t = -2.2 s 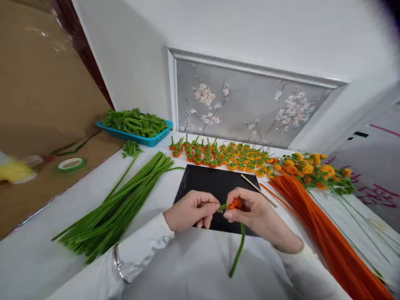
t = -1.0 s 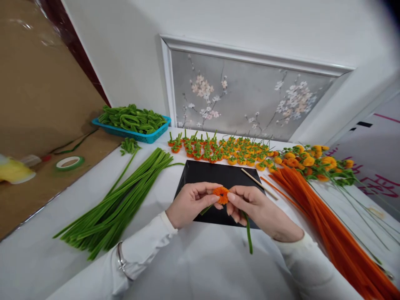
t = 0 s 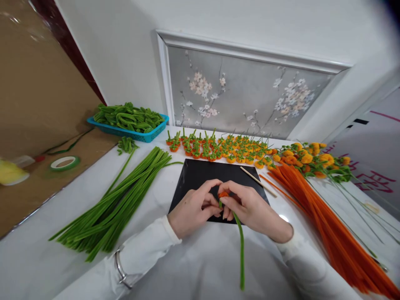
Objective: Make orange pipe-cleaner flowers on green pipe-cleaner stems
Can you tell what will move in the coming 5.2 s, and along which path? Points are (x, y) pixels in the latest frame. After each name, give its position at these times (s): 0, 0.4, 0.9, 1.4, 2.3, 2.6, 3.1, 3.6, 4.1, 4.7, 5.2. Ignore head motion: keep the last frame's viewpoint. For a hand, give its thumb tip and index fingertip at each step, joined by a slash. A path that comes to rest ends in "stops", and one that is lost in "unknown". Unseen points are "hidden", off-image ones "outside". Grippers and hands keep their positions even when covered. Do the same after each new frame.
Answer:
orange pipe-cleaner flower with green stem: (223, 197) (221, 195) (221, 189) (217, 197) (216, 202) (216, 197) (214, 193) (217, 199) (211, 195) (212, 199) (211, 198)
left hand: (219, 210)/(224, 185) (223, 206)/(218, 195) (220, 212)/(219, 216) (222, 196)/(217, 197) (220, 201)/(219, 196) (217, 190)/(221, 184) (216, 187)/(216, 185) (219, 197)/(224, 192) (214, 201)/(221, 190) (214, 204)/(226, 197) (216, 204)/(224, 197)
right hand: (223, 198)/(220, 200) (224, 198)/(217, 191) (225, 187)/(220, 183) (217, 201)/(210, 191) (228, 202)/(221, 207) (231, 197)/(227, 204) (218, 208)/(220, 204) (227, 195)/(219, 187) (227, 199)/(221, 196) (222, 198)/(221, 199) (223, 198)/(223, 206)

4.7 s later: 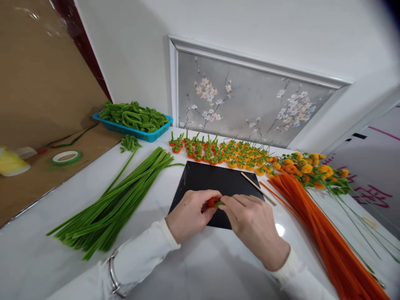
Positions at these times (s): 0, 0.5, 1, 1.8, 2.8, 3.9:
orange pipe-cleaner flower with green stem: (213, 203) (213, 201) (214, 200) (215, 206) (218, 197) (214, 191)
left hand: (216, 208)/(227, 202) (217, 208)/(226, 201) (219, 208)/(223, 198) (221, 192)/(222, 206) (222, 201)/(230, 194) (220, 193)/(223, 188)
right hand: (224, 202)/(222, 203) (225, 202)/(224, 210) (223, 201)/(220, 205) (226, 201)/(219, 208) (224, 197)/(229, 210) (225, 199)/(219, 194)

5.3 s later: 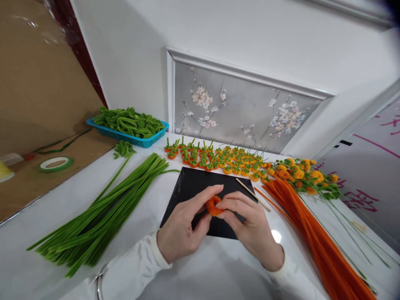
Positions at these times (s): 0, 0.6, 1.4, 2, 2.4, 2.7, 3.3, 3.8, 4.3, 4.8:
left hand: (206, 215)/(220, 185) (212, 206)/(216, 192) (217, 206)/(217, 200) (213, 196)/(215, 201) (215, 200)/(212, 205) (214, 202)/(209, 206) (213, 194)/(215, 200) (216, 202)/(210, 209) (216, 201)/(212, 208) (212, 201)/(212, 204)
right hand: (223, 210)/(215, 210) (226, 200)/(224, 198) (223, 205)/(216, 203) (226, 204)/(220, 201) (221, 206)/(214, 204) (220, 207)/(212, 206) (226, 206)/(220, 203) (219, 207)/(216, 204) (222, 205)/(218, 202) (222, 206)/(214, 200)

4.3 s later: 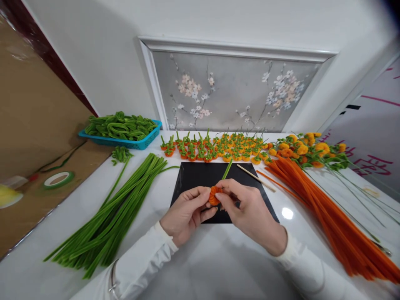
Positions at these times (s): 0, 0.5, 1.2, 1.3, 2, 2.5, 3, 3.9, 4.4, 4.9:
left hand: (212, 192)/(210, 199) (209, 193)/(210, 196) (212, 194)/(211, 198) (213, 195)/(214, 196) (215, 197)/(216, 195) (215, 198)/(216, 197) (216, 198)/(216, 197) (217, 200)/(218, 199) (218, 200)/(216, 191) (207, 203)/(215, 200)

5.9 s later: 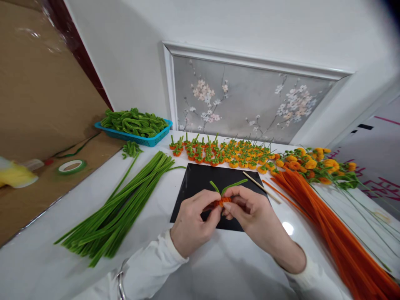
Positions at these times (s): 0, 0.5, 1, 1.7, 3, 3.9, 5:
left hand: (216, 207)/(223, 205) (218, 207)/(224, 205) (219, 206)/(224, 203) (224, 198)/(225, 199) (221, 198)/(221, 188) (218, 203)/(228, 203) (225, 203)/(223, 190)
right hand: (225, 204)/(224, 200) (226, 205)/(223, 200) (227, 202)/(221, 198) (226, 197)/(221, 198) (226, 205)/(220, 189) (227, 203)/(224, 204) (232, 195)/(225, 188)

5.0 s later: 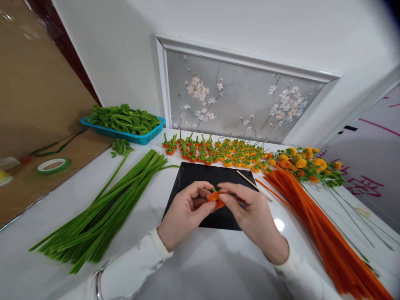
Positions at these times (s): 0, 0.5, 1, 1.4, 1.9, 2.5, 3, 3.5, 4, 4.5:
orange pipe-cleaner flower with green stem: (216, 199) (215, 199) (212, 196) (214, 196) (215, 196) (217, 199) (213, 188) (215, 194) (214, 201) (214, 203)
left hand: (218, 204)/(215, 190) (214, 195)/(217, 193) (211, 189)/(213, 184) (217, 198)/(219, 187) (218, 205)/(219, 190) (219, 203)/(221, 190) (210, 190)/(211, 183) (218, 198)/(219, 188) (214, 201)/(220, 196) (214, 204)/(221, 199)
right hand: (225, 195)/(218, 188) (223, 201)/(213, 190) (226, 200)/(213, 185) (220, 202)/(214, 191) (222, 204)/(217, 187) (220, 204)/(219, 189) (224, 202)/(220, 193) (229, 197)/(221, 198) (227, 202)/(222, 207) (217, 203)/(220, 202)

